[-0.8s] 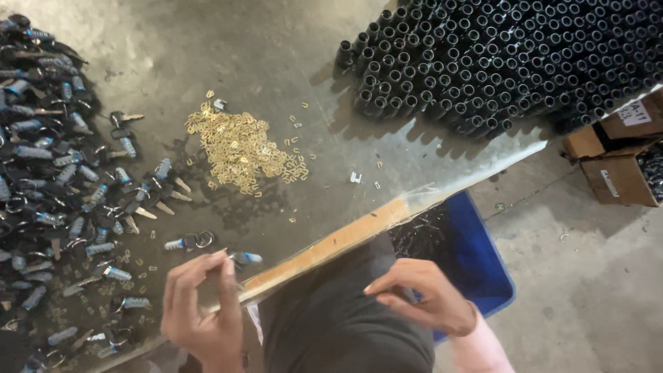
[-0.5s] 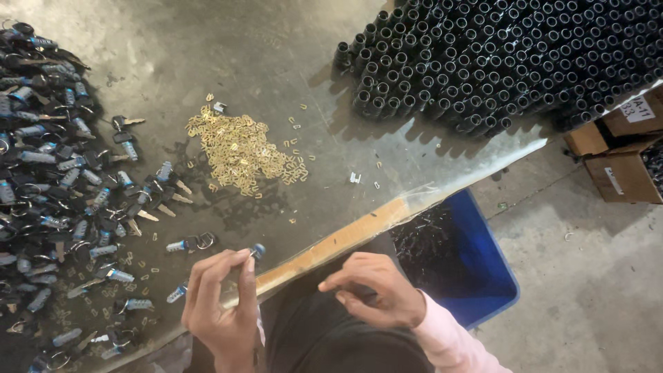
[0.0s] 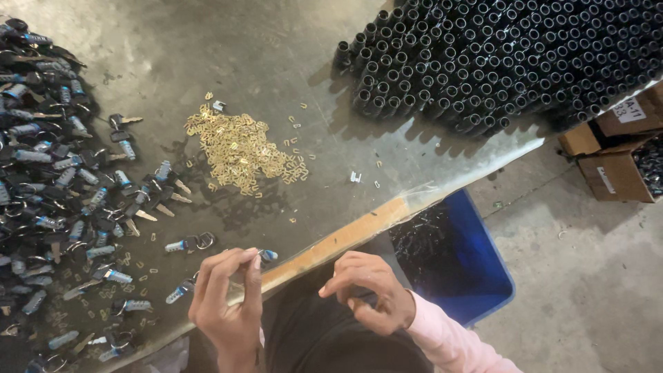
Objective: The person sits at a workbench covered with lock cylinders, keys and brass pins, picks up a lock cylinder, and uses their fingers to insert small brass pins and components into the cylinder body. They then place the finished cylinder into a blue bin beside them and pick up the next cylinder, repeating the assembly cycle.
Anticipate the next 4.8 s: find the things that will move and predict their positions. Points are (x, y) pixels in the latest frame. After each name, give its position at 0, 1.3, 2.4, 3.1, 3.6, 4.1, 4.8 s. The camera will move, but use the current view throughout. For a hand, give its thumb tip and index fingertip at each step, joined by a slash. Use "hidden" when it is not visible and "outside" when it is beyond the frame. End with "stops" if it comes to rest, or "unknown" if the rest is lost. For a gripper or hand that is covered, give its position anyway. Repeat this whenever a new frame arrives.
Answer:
silver and blue lock cylinder with keys: (266, 256) (304, 251) (356, 267) (360, 279) (349, 269) (350, 255) (341, 256)
left hand: (254, 258)/(247, 252) (288, 267)/(279, 260) (334, 277)/(324, 263) (236, 248)/(211, 220) (247, 246)/(233, 219) (223, 244)/(211, 222) (306, 286)/(296, 271)
right hand: (356, 305)/(328, 293) (324, 280)/(309, 273) (346, 281)/(342, 262) (343, 293)/(357, 271) (351, 281)/(345, 270) (351, 263)/(341, 255) (341, 268)/(343, 252)

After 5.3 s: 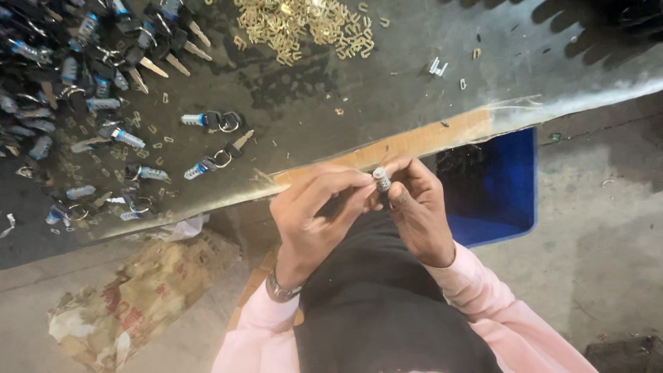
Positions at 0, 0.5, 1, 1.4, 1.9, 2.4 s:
silver and blue lock cylinder with keys: (381, 179) (377, 181) (376, 178) (377, 179) (368, 175) (365, 169)
left hand: (366, 187)/(359, 177) (361, 183)/(354, 177) (363, 182)/(356, 176) (366, 185)/(359, 178) (359, 174)/(359, 170) (358, 175)/(354, 168)
right hand: (395, 186)/(381, 173) (384, 189)/(387, 179) (382, 186)/(388, 177) (382, 189)/(388, 181) (378, 185)/(381, 175) (375, 181)/(380, 174)

